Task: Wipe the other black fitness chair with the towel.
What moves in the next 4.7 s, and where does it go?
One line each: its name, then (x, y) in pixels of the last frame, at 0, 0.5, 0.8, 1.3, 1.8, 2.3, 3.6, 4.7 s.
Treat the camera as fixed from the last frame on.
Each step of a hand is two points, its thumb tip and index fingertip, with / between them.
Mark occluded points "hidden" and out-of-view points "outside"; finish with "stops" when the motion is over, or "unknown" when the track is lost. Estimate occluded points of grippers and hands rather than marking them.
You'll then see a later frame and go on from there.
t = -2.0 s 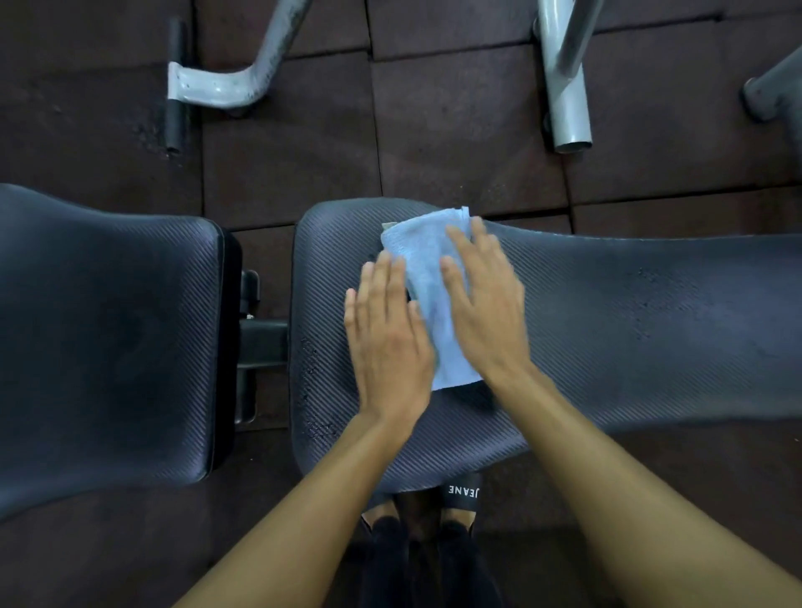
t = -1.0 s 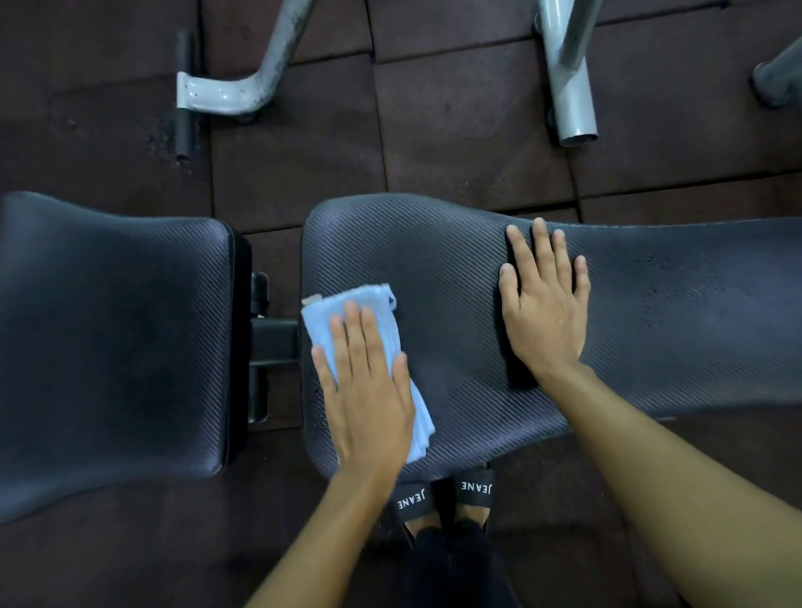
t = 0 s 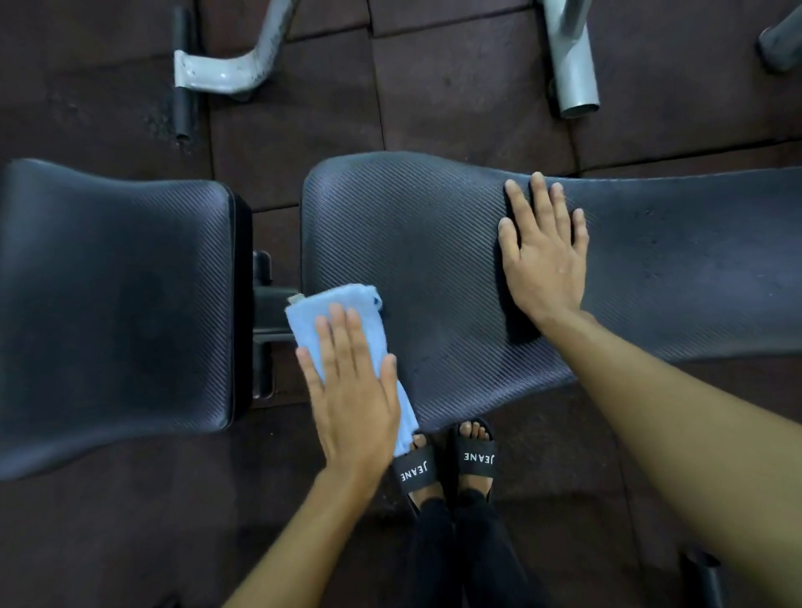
light blue folded towel: (352, 372) (464, 318) (465, 319) (557, 239) (745, 307) (712, 204) outside outside
left hand: (383, 355)/(342, 316) (493, 295)/(466, 253) (374, 301)/(353, 261) (496, 266)/(478, 225) (563, 261)/(544, 221) (559, 258)/(536, 219) outside/(785, 194) outside
right hand: (509, 221)/(516, 182) (540, 209)/(543, 178) (417, 312)/(443, 269) (525, 231)/(534, 187) (704, 300)/(720, 256) (681, 187)/(685, 151) outside outside

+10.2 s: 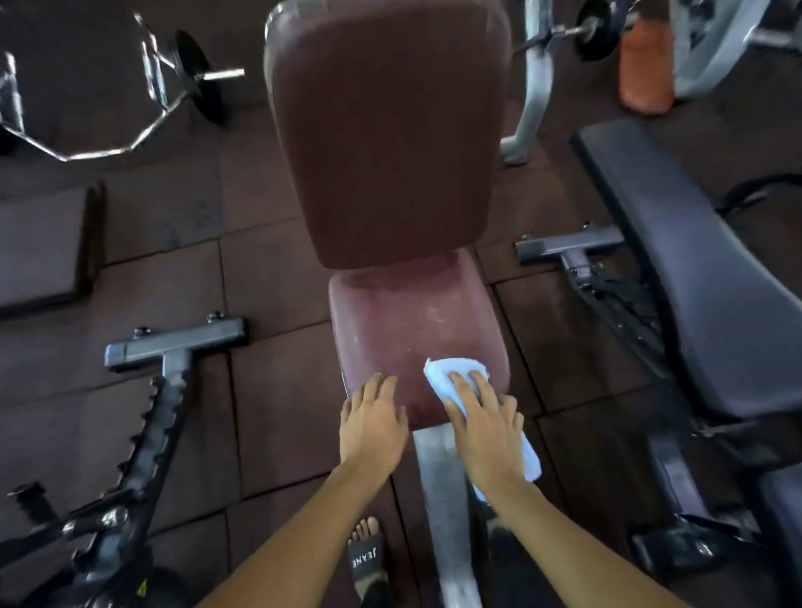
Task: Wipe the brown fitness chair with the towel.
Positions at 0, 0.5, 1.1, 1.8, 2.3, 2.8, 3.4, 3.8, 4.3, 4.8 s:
light blue folded towel: (479, 426) (462, 362) (462, 337) (413, 304) (410, 308) (365, 340) (432, 379) (448, 366) (450, 326) (459, 353)
left hand: (398, 404)/(391, 371) (396, 356)/(385, 334) (395, 357)/(384, 334) (397, 328)/(388, 310) (419, 287)/(396, 270) (375, 322)/(351, 302) (450, 359)/(424, 338) (409, 352)/(398, 333) (387, 357)/(371, 337) (383, 361)/(368, 340)
right hand: (449, 404)/(454, 376) (441, 368)/(435, 340) (442, 343)/(443, 315) (436, 285)/(433, 269) (453, 293)/(450, 274) (453, 293)/(451, 274) (481, 310)/(485, 288) (452, 349)/(457, 326) (426, 326)/(434, 299) (440, 351)/(436, 326)

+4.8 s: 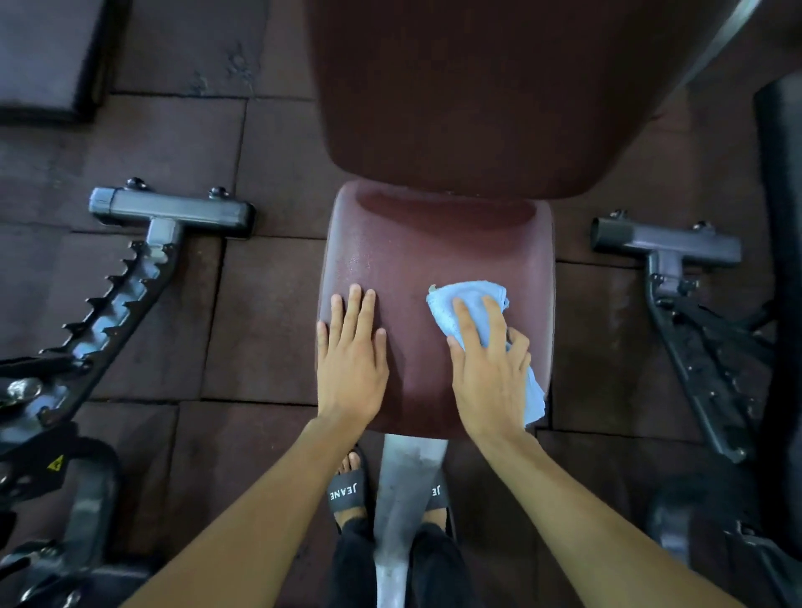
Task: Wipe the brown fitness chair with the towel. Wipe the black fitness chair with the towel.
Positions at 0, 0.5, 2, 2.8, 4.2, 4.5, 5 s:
light blue folded towel: (484, 355) (120, 453) outside outside outside outside outside
left hand: (375, 328)/(365, 291) outside outside outside outside outside outside
right hand: (458, 342)/(465, 306) (77, 466)/(44, 418) outside outside outside outside outside

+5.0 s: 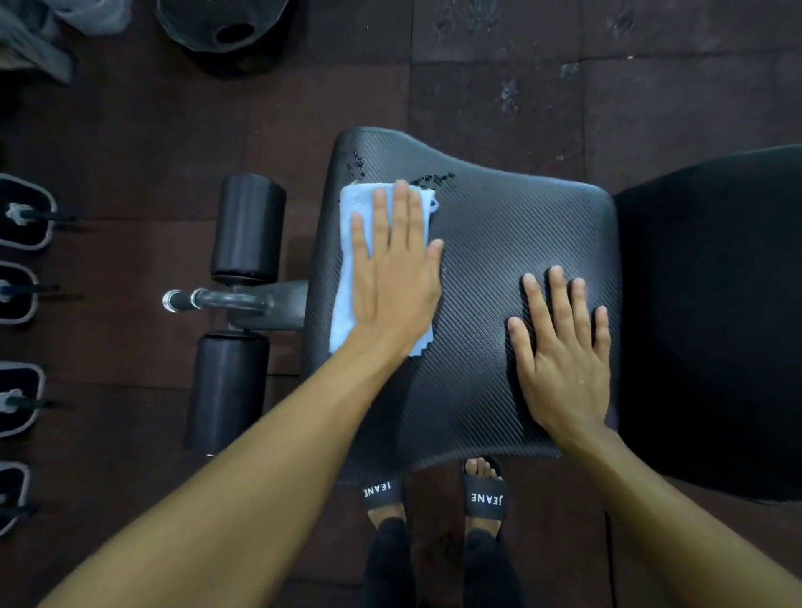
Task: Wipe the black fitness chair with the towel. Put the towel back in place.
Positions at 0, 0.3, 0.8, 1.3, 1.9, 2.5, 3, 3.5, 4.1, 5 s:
light blue folded towel: (383, 270) (388, 361) (429, 228) (338, 239) (403, 356) (415, 349) (486, 310) (453, 319) hidden hidden
left hand: (427, 242)/(401, 196) (435, 352)/(420, 299) (466, 221)/(461, 171) (343, 206)/(311, 186) (420, 336)/(400, 289) (335, 334)/(324, 289) (391, 342)/(373, 290) (339, 347)/(309, 302) unknown
right hand: (519, 324)/(538, 279) (517, 325)/(535, 278) (527, 278)/(551, 239) (525, 278)/(551, 238) (518, 280)/(543, 246) (376, 333)/(400, 284) (436, 311)/(460, 261) (414, 297)/(412, 256) unknown

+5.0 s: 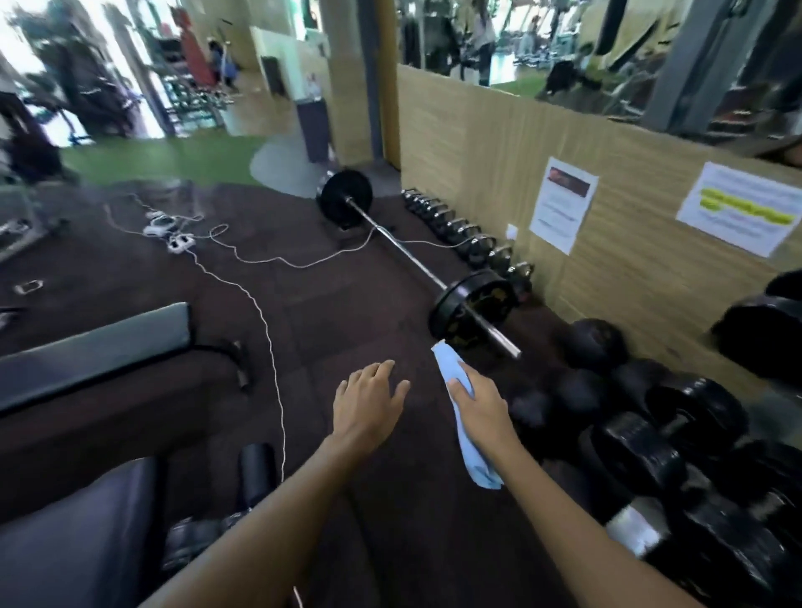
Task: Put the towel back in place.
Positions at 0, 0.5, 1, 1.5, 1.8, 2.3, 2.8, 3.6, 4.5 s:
light blue folded towel: (467, 415) (379, 259) (324, 188) (271, 151) (254, 136) (240, 108) (240, 93) (257, 80) (290, 89)
left hand: (406, 381)/(390, 358) (338, 248)/(328, 245) (289, 179)/(281, 181) (242, 144)/(238, 148) (225, 129)/(223, 133) (219, 103)/(217, 106) (222, 87)/(220, 90) (246, 74)/(246, 76) (288, 81)/(292, 82)
right hand: (453, 377)/(452, 358) (365, 237)/(366, 233) (314, 176)/(312, 175) (262, 142)/(261, 143) (246, 127)/(246, 128) (233, 100)/(235, 102) (235, 87)/(237, 88) (255, 75)/(257, 78) (292, 85)/(296, 88)

